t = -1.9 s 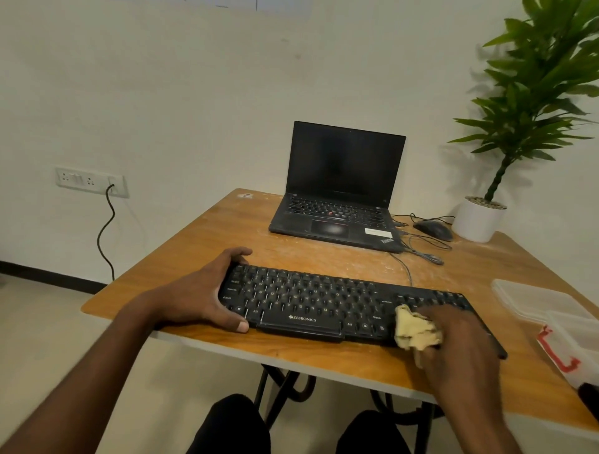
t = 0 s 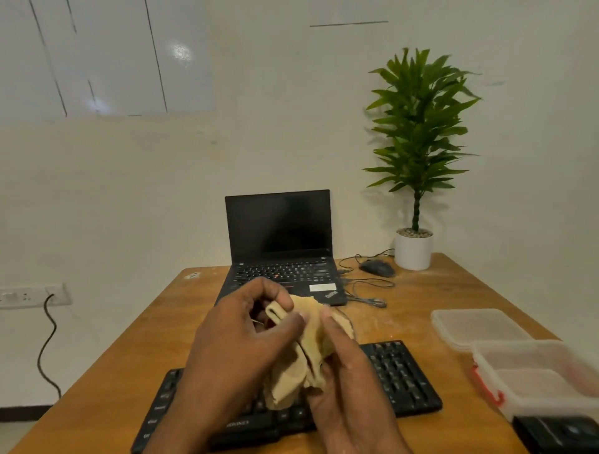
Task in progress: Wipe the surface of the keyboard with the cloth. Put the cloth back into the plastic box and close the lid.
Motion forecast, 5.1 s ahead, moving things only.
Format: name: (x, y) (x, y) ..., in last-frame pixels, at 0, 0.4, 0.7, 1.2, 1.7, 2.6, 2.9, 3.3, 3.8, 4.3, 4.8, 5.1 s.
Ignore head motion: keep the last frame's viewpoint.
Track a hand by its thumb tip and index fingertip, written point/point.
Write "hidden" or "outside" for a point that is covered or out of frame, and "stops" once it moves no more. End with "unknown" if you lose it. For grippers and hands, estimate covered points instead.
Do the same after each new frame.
yellow cloth: (301, 346) (359, 329) (404, 320) (545, 319) (585, 360) (578, 340) stops
small black case: (560, 435) (560, 435) (560, 435) (560, 435) (560, 435) (560, 435) (560, 435) (573, 451) (570, 360) (548, 378) (547, 379) (546, 373)
left hand: (307, 314)/(297, 310) (332, 284)/(331, 276) (348, 274)/(350, 262) (482, 317)/(475, 287) (531, 353)/(519, 329) (543, 344)/(538, 346) (573, 453)/(528, 426) outside/(548, 445) (554, 385)/(547, 369) (526, 361)/(532, 357) (517, 360)/(530, 355) (456, 319)/(452, 306)

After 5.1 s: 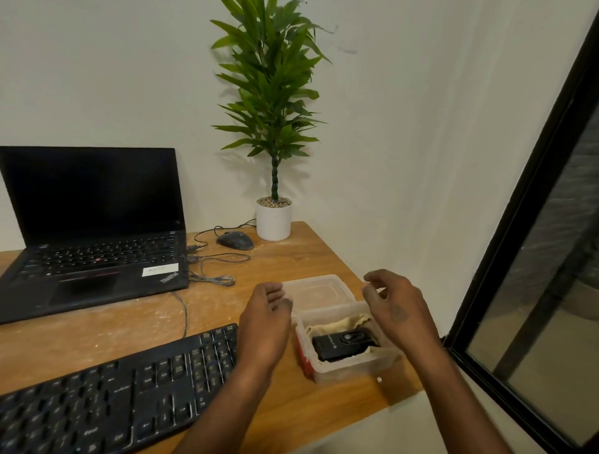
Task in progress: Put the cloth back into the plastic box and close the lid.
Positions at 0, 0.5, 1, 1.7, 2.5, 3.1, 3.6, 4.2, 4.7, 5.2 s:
clear plastic box with red latches: (346, 344) (346, 344) (346, 344) (346, 344) (346, 344) (349, 348) (347, 347) (341, 334) (311, 277) (311, 276)
clear plastic lid: (316, 293) (316, 291) (342, 291) (347, 331) (349, 330) (348, 331) (347, 331) (341, 319) (311, 264) (310, 266)
small black case: (343, 344) (343, 344) (343, 344) (343, 344) (343, 344) (343, 344) (343, 344) (335, 328) (306, 269) (307, 271)
left hand: (284, 294)/(283, 281) (279, 286)/(279, 286) (298, 296)/(286, 275) (308, 338)/(301, 316) (307, 340)/(317, 326) (307, 339)/(297, 314) (308, 332)/(301, 306) (314, 334)/(297, 314) (285, 275)/(273, 261) (277, 271)/(261, 257)
right hand: (367, 282)/(364, 274) (348, 281)/(351, 286) (394, 284)/(392, 275) (398, 319)/(393, 310) (388, 323)/(389, 318) (391, 322)/(389, 313) (394, 319)/(396, 308) (388, 312)/(384, 303) (343, 259)/(342, 256) (347, 259)/(358, 250)

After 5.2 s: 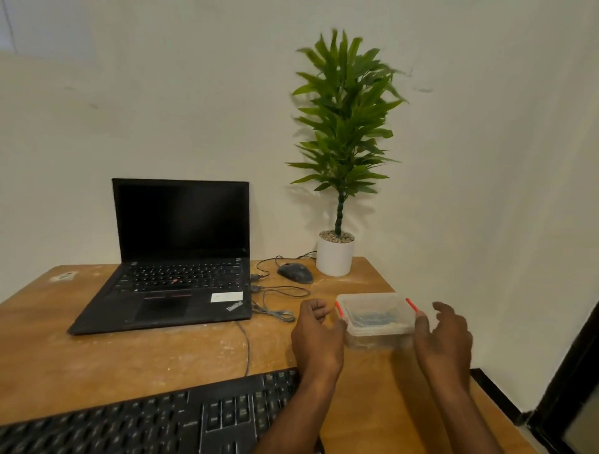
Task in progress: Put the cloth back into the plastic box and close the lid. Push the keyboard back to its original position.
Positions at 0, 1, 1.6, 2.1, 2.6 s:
black keyboard: (168, 426) (168, 426) (176, 431) (187, 365) (192, 352)
left hand: (342, 317)/(327, 301) outside/(57, 444) outside (36, 366)/(12, 354) (57, 357)/(36, 339)
right hand: (421, 313)/(434, 304) (238, 440)/(251, 413) (269, 422)/(299, 394) (256, 349)/(288, 336) (250, 340)/(281, 325)

